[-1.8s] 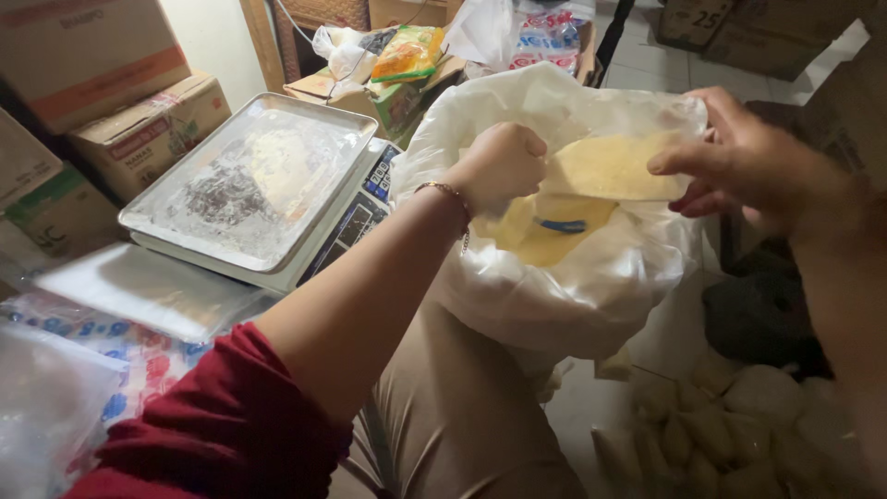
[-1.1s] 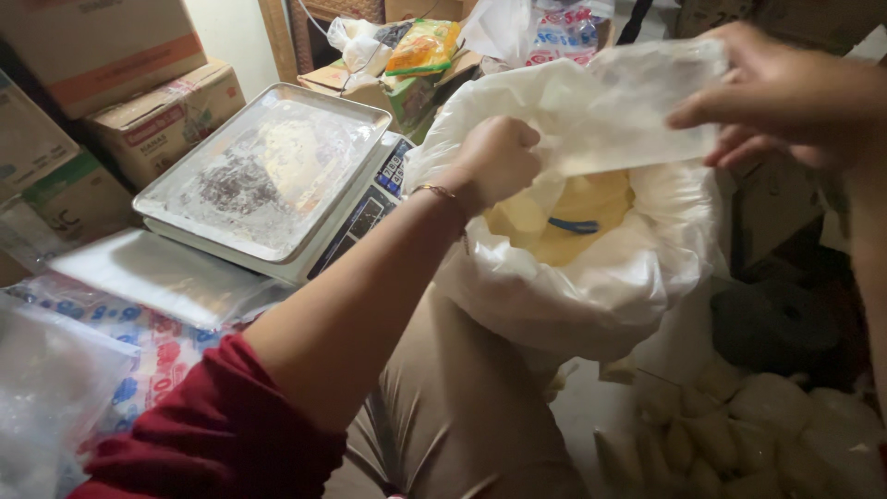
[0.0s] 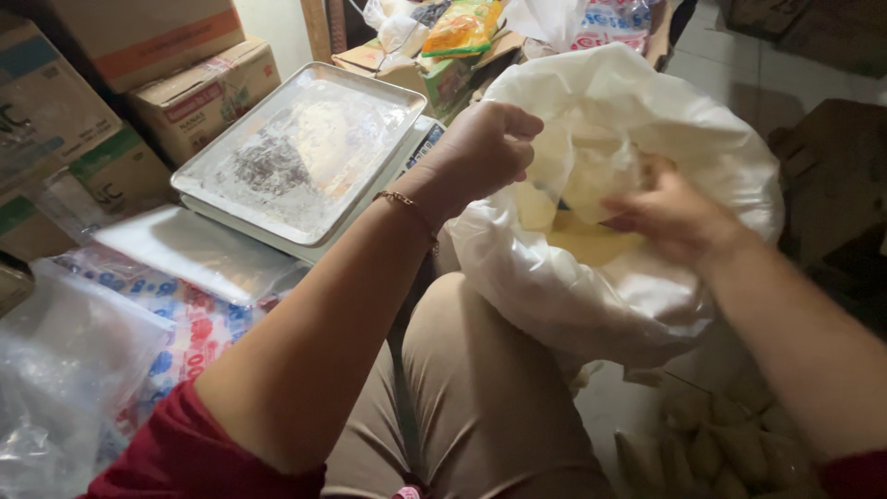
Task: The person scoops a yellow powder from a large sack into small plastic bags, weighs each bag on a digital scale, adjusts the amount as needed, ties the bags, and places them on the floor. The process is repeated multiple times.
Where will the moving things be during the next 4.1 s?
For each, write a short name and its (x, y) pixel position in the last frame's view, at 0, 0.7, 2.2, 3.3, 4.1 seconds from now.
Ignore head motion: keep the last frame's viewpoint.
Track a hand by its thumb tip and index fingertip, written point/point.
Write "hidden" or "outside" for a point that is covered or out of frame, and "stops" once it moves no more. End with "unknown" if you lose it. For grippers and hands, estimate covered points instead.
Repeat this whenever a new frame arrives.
small clear plastic bag of yellow powder: (589, 169) (638, 111) (572, 186) (603, 129) (607, 154)
clear plastic scoop cup: (534, 207) (534, 207) hidden (592, 221) (599, 230)
left hand: (525, 152)/(537, 131) (541, 152)/(541, 151) (545, 95)/(531, 81) (551, 150)/(570, 161) (592, 224)/(590, 194)
right hand: (606, 199)/(632, 155) (713, 131)/(735, 25) (599, 86)/(608, 122) outside/(692, 27) (715, 20)/(699, 48)

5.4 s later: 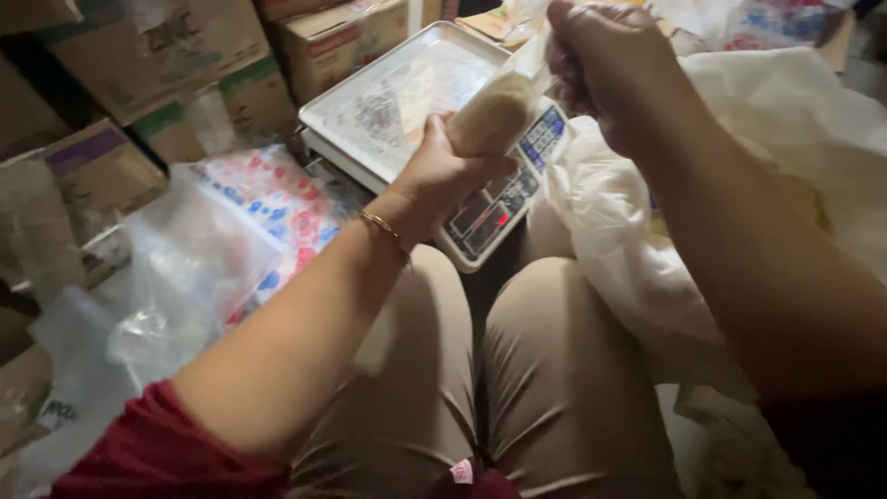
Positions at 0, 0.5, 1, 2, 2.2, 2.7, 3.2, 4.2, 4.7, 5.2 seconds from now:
small clear plastic bag of yellow powder: (493, 114) (392, 103) (392, 110) (393, 121) stops
blue plastic spoon: (654, 190) (654, 190) (654, 190) (654, 190) (654, 190) (681, 186) (708, 183) (797, 142) (550, 103) (484, 124)
clear plastic scoop cup: hidden (706, 207) (706, 207) (706, 207) (731, 236) (681, 212) (669, 201) stops
left hand: (515, 163)/(469, 119) (391, 144)/(363, 85) (365, 131)/(364, 85) (440, 208)/(435, 138) (450, 212)/(444, 144) (467, 208)/(475, 164) (443, 212)/(448, 136) (440, 205)/(423, 144) stops
right hand: (560, 5)/(568, 45) (450, 55)/(442, 83) (445, 95)/(438, 123) (719, 166)/(721, 164) (714, 191)/(720, 190) (718, 218)/(729, 217) (754, 213)/(765, 207) (805, 193)/(814, 194) (588, 121)/(593, 131) (517, 131)/(521, 145)

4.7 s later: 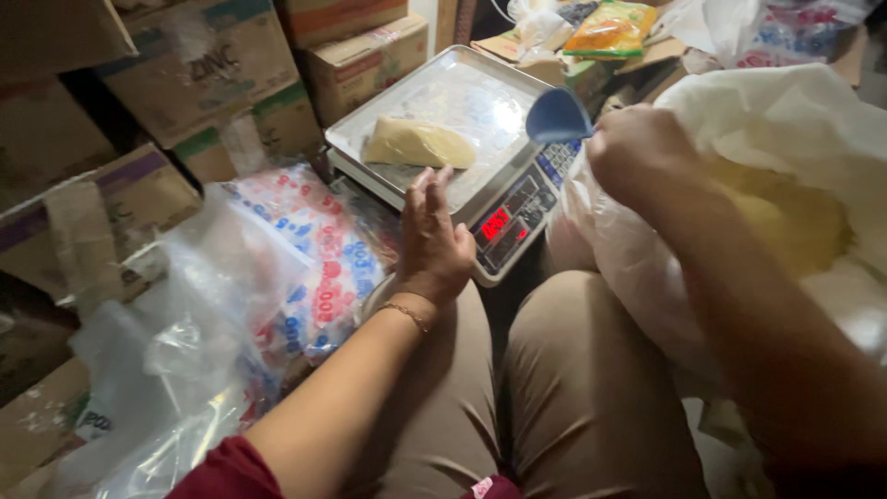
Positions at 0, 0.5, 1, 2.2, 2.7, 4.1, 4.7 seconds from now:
small clear plastic bag of yellow powder: (419, 144) (419, 144) (419, 144) (419, 144) (419, 144) (419, 144) (402, 135)
blue plastic spoon: (568, 122) (506, 145) (469, 159) (515, 151) (608, 69) (746, 256) (746, 256)
right hand: (602, 138)/(607, 147) (532, 149)/(537, 162) (500, 165)/(494, 175) (538, 180)/(527, 184) (649, 106)/(636, 110) (501, 172)/(501, 147) (471, 114)/(467, 121)

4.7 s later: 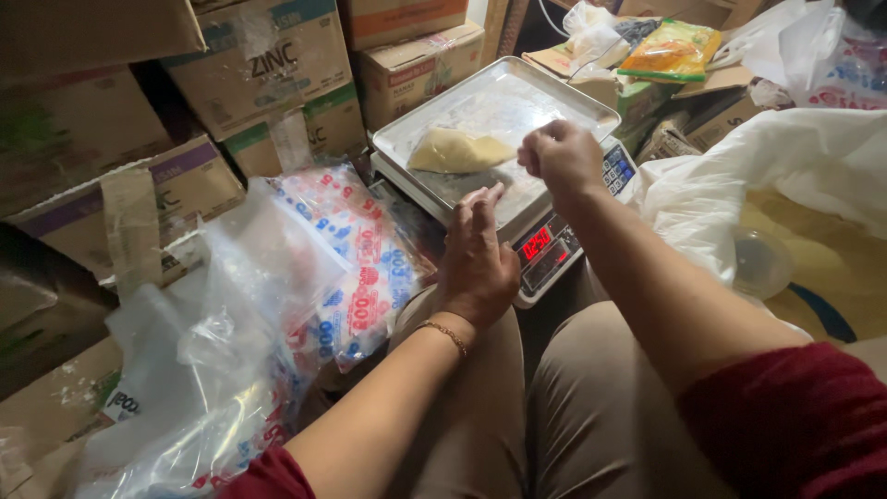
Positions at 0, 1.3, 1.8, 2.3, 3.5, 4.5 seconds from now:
small clear plastic bag of yellow powder: (462, 151) (480, 340) (486, 347) (487, 342) (482, 364) (538, 318)
left hand: (504, 244)/(496, 185) (468, 195)/(485, 198) (460, 195)/(480, 207) (490, 225)/(505, 216) (492, 245)/(497, 267) (619, 307)/(616, 315)
right hand: (531, 135)/(525, 142) (578, 222)/(578, 216) (569, 233)/(583, 217) (480, 257)/(481, 244) (518, 267)/(513, 233) (500, 261)/(502, 256)

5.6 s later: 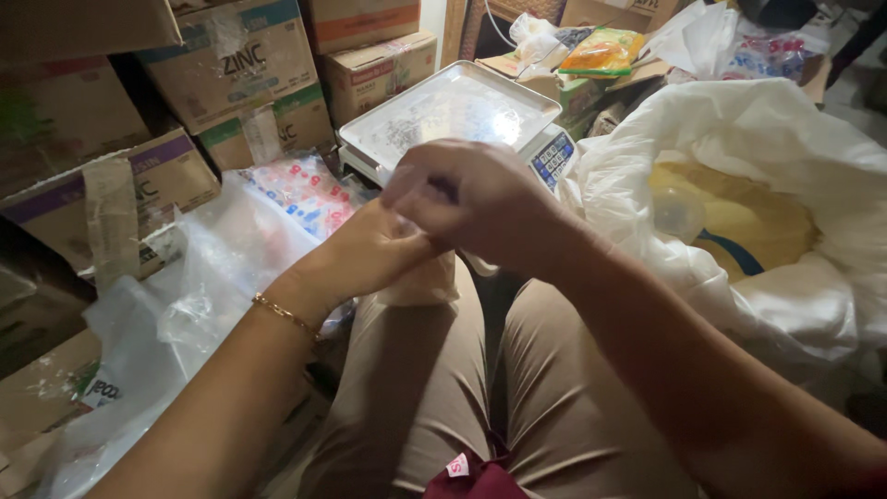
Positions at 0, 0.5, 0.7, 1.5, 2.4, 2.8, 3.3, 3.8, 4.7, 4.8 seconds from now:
small clear plastic bag of yellow powder: (420, 277) (432, 276) (436, 273) (415, 271) (486, 262) (448, 257) (427, 266) (425, 284) (430, 297) (432, 301)
left hand: (450, 235)/(455, 228) (448, 218)/(443, 253) (451, 221)/(446, 245) (438, 240)/(428, 237) (464, 136)/(473, 138) (423, 184)/(433, 183) (405, 207)/(408, 208) (416, 217)/(418, 214) (439, 227)/(421, 199) (438, 228)/(422, 199)
right hand: (413, 202)/(401, 196) (465, 233)/(447, 189) (470, 230)/(477, 222) (462, 234)/(476, 230) (463, 179)/(449, 182) (459, 193)/(452, 183) (429, 203)/(432, 204) (431, 217)/(436, 204) (443, 227)/(443, 204) (445, 225)/(444, 203)

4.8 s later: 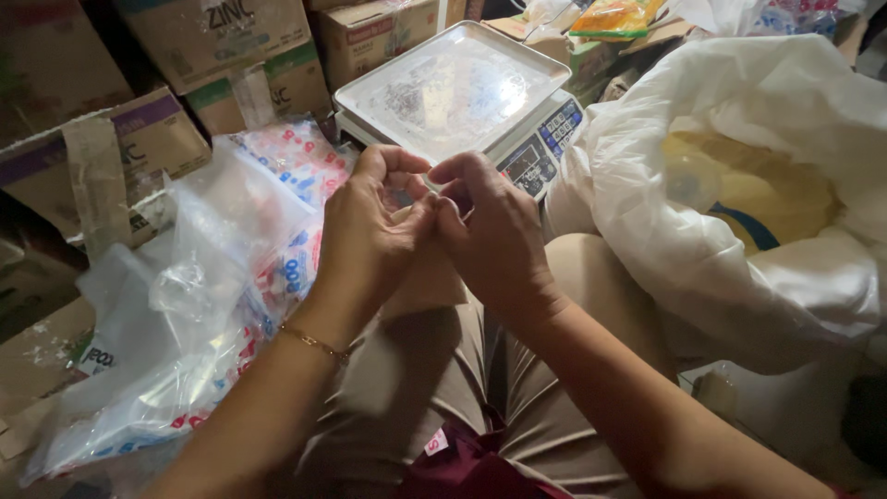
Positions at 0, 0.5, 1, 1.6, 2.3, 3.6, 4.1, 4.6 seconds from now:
small clear plastic bag of yellow powder: (427, 277) (422, 238) (409, 263) (413, 269) (429, 262) (450, 271) (504, 237) (646, 272)
left hand: (434, 199)/(417, 168) (441, 186)/(435, 155) (405, 191)/(399, 166) (403, 189)/(403, 169) (424, 206)/(433, 203) (462, 226)/(438, 200) (520, 256)/(486, 208) (609, 239)/(625, 217)
right hand: (440, 196)/(440, 172) (447, 183)/(445, 162) (427, 199)/(430, 184) (419, 195)/(433, 186) (444, 182)/(448, 198) (469, 179)/(463, 191) (555, 171)/(525, 177) (647, 266)/(619, 241)

